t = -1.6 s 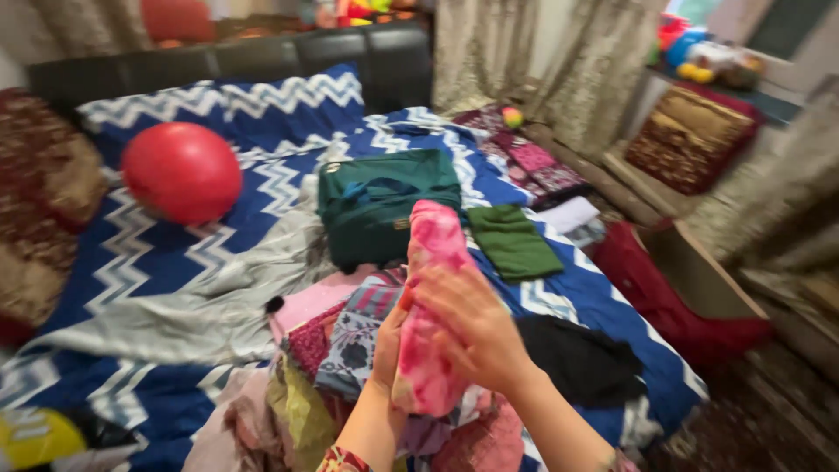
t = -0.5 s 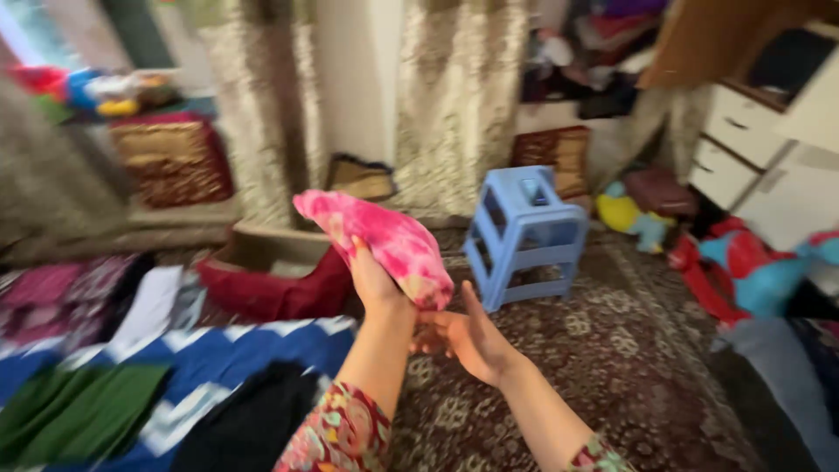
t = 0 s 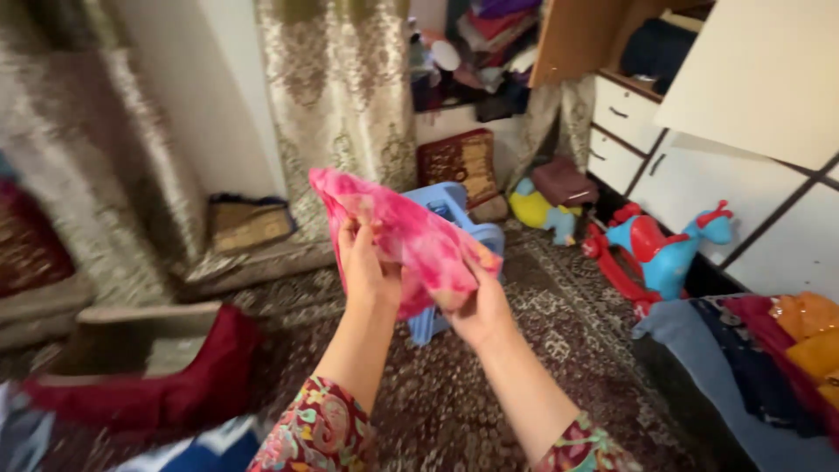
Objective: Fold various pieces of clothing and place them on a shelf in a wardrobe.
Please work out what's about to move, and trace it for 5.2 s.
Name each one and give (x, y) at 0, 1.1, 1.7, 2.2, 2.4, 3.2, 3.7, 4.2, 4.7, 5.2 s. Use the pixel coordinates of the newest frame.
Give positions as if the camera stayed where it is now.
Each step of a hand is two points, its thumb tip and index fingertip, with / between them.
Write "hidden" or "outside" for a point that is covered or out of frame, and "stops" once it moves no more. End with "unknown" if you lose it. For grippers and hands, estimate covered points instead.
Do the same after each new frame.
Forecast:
pink tie-dye garment: (409, 243) (565, 107) (598, 56) (619, 33) (622, 37) (619, 28) (635, 14) (645, 5) (653, 4) outside
white and black wardrobe door: (758, 76) (758, 76) (758, 76) outside outside (802, 8) outside outside hidden hidden
left hand: (364, 221)/(358, 215) (556, 73)/(555, 74) (593, 20)/(595, 25) (609, 13)/(613, 16) (611, 18)/(614, 22) outside outside outside outside outside
right hand: (467, 251)/(451, 242) (592, 90)/(594, 92) (653, 43)/(661, 46) (688, 37)/(700, 35) (692, 39)/(697, 42) (668, 37)/(667, 63) (671, 10)/(642, 29) (672, 5)/(663, 7) (681, 1)/(678, 0) outside

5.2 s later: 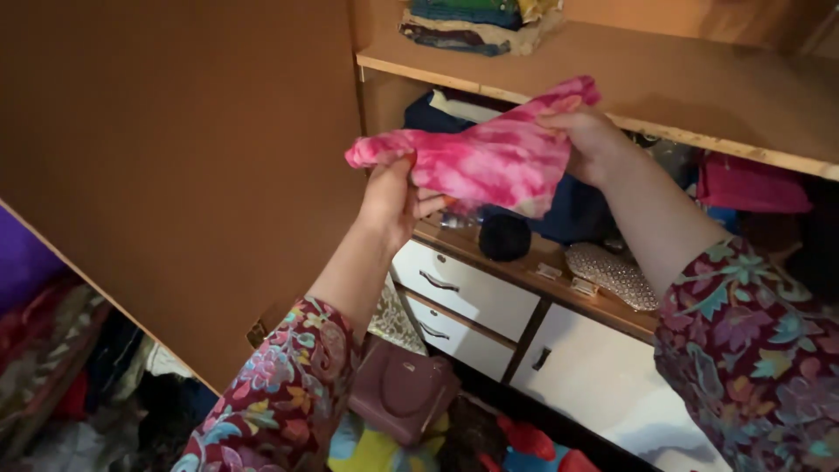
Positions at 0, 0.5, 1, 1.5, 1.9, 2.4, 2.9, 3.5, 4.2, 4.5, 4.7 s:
pink tie-dye garment: (482, 157) (468, 153) (507, 112) (518, 94) (504, 91) (510, 168) (510, 176) (467, 162) (443, 188) (450, 174) (458, 160)
left hand: (409, 154)/(429, 151) (396, 150)/(416, 143) (435, 104)/(459, 99) (444, 81)/(466, 80) (437, 71)/(453, 72) (436, 138)/(453, 145) (433, 139)/(449, 143) (382, 171)/(402, 186) (479, 208)/(462, 174) (498, 229)/(494, 193) (439, 182)/(421, 155)
right hand: (541, 119)/(540, 113) (525, 110)/(520, 106) (581, 77)/(572, 70) (589, 64)/(582, 61) (577, 63)/(576, 60) (578, 143)/(573, 137) (566, 142)/(560, 139) (524, 100)/(519, 97) (460, 150)/(452, 140) (453, 128)/(461, 76) (437, 152)/(426, 146)

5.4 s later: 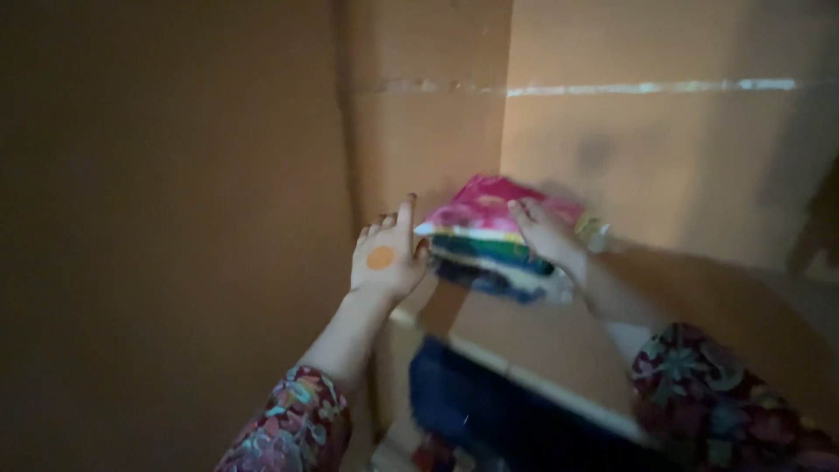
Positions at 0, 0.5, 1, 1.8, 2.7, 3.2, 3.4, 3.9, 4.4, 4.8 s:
left hand: (424, 245)/(410, 197) (377, 300)/(344, 238) outside unknown
right hand: (511, 204)/(517, 210) (474, 279)/(466, 276) outside unknown

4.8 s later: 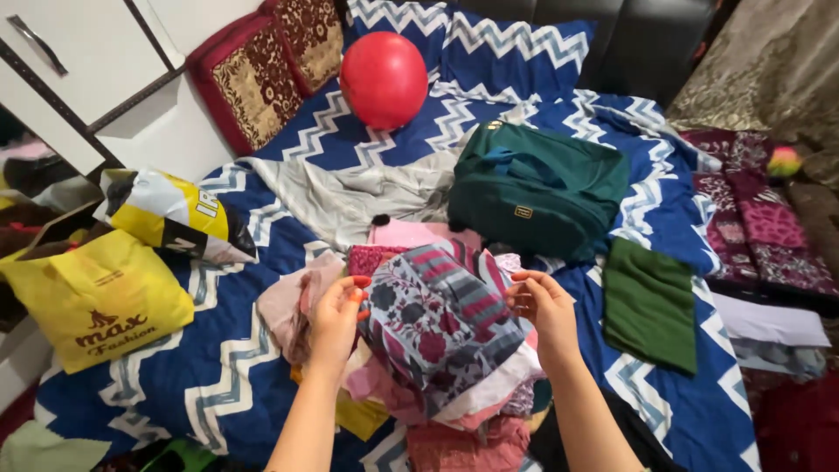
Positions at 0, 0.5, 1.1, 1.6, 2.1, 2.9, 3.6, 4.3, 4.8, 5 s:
grey floral and striped cloth: (439, 321) (439, 321) (432, 310) (505, 350) (490, 328) (509, 353) (530, 356) (499, 315) (506, 324) (509, 337)
left hand: (359, 293)/(366, 283) (374, 273)/(381, 267) (404, 299)/(398, 287) (459, 291)/(474, 303) (459, 286)/(476, 298) (516, 342)/(519, 340) (446, 264)/(468, 270) (499, 306)/(525, 316) (482, 273)/(500, 276) (475, 266)/(490, 268)
right hand: (531, 281)/(517, 279) (531, 272)/(517, 269) (515, 314)/(503, 310) (550, 353)/(529, 344) (583, 362)/(610, 356) (545, 345)/(525, 339) (731, 420)/(671, 403) (528, 258)/(540, 238) (621, 385)/(628, 353) (625, 370)/(584, 350)

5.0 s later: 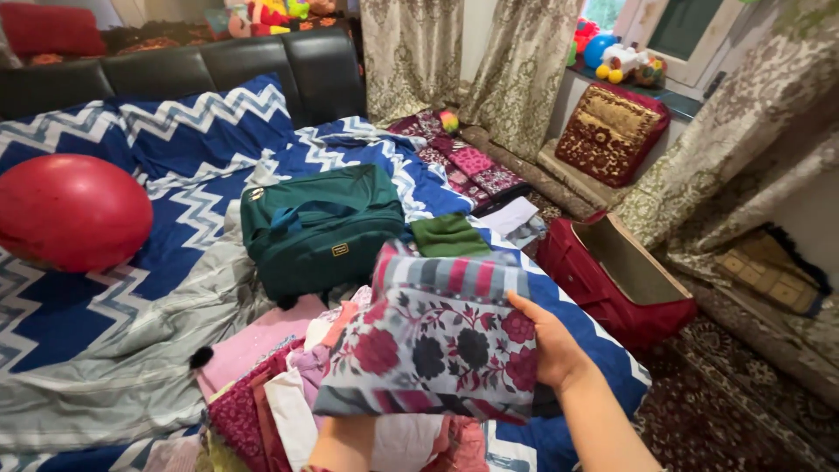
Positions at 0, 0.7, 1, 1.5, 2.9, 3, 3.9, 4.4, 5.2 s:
grey floral and striped cloth: (433, 341) (458, 333) (457, 337) (549, 332) outside outside outside hidden hidden
left hand: (355, 314)/(366, 307) (374, 285)/(393, 285) (370, 292)/(387, 292) (474, 317)/(456, 275) outside outside outside unknown
right hand: (514, 295)/(484, 305) (544, 307)/(518, 317) (543, 309)/(522, 315) (582, 303)/(573, 297) outside outside unknown

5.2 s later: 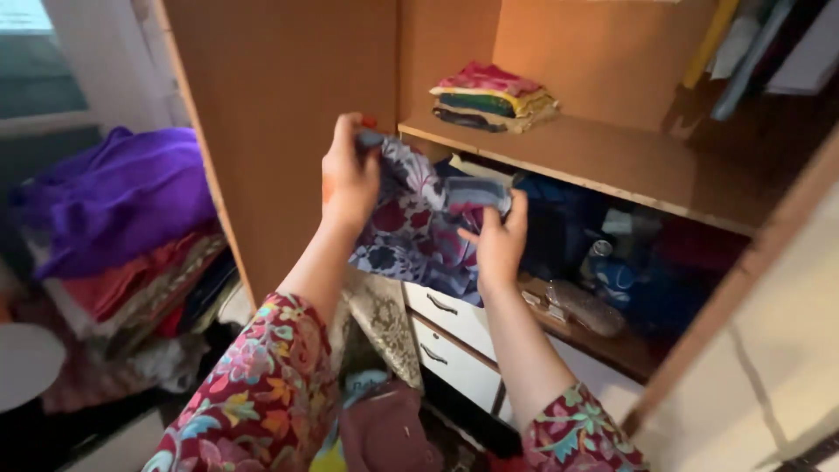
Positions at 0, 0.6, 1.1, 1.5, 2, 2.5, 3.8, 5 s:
grey floral and striped cloth: (419, 223) (440, 125) (474, 89) (522, 5) (499, 72) (494, 68) (494, 68) hidden
left hand: (376, 149)/(371, 124) (393, 69)/(386, 57) (426, 16)/(420, 6) outside (449, 87)/(444, 84) (455, 93)/(434, 70) (373, 140)/(359, 108) unknown
right hand: (488, 204)/(494, 190) (513, 105)/(519, 106) (545, 41)/(547, 39) outside (525, 112)/(523, 96) (529, 122)/(533, 120) (475, 171)/(466, 167) unknown

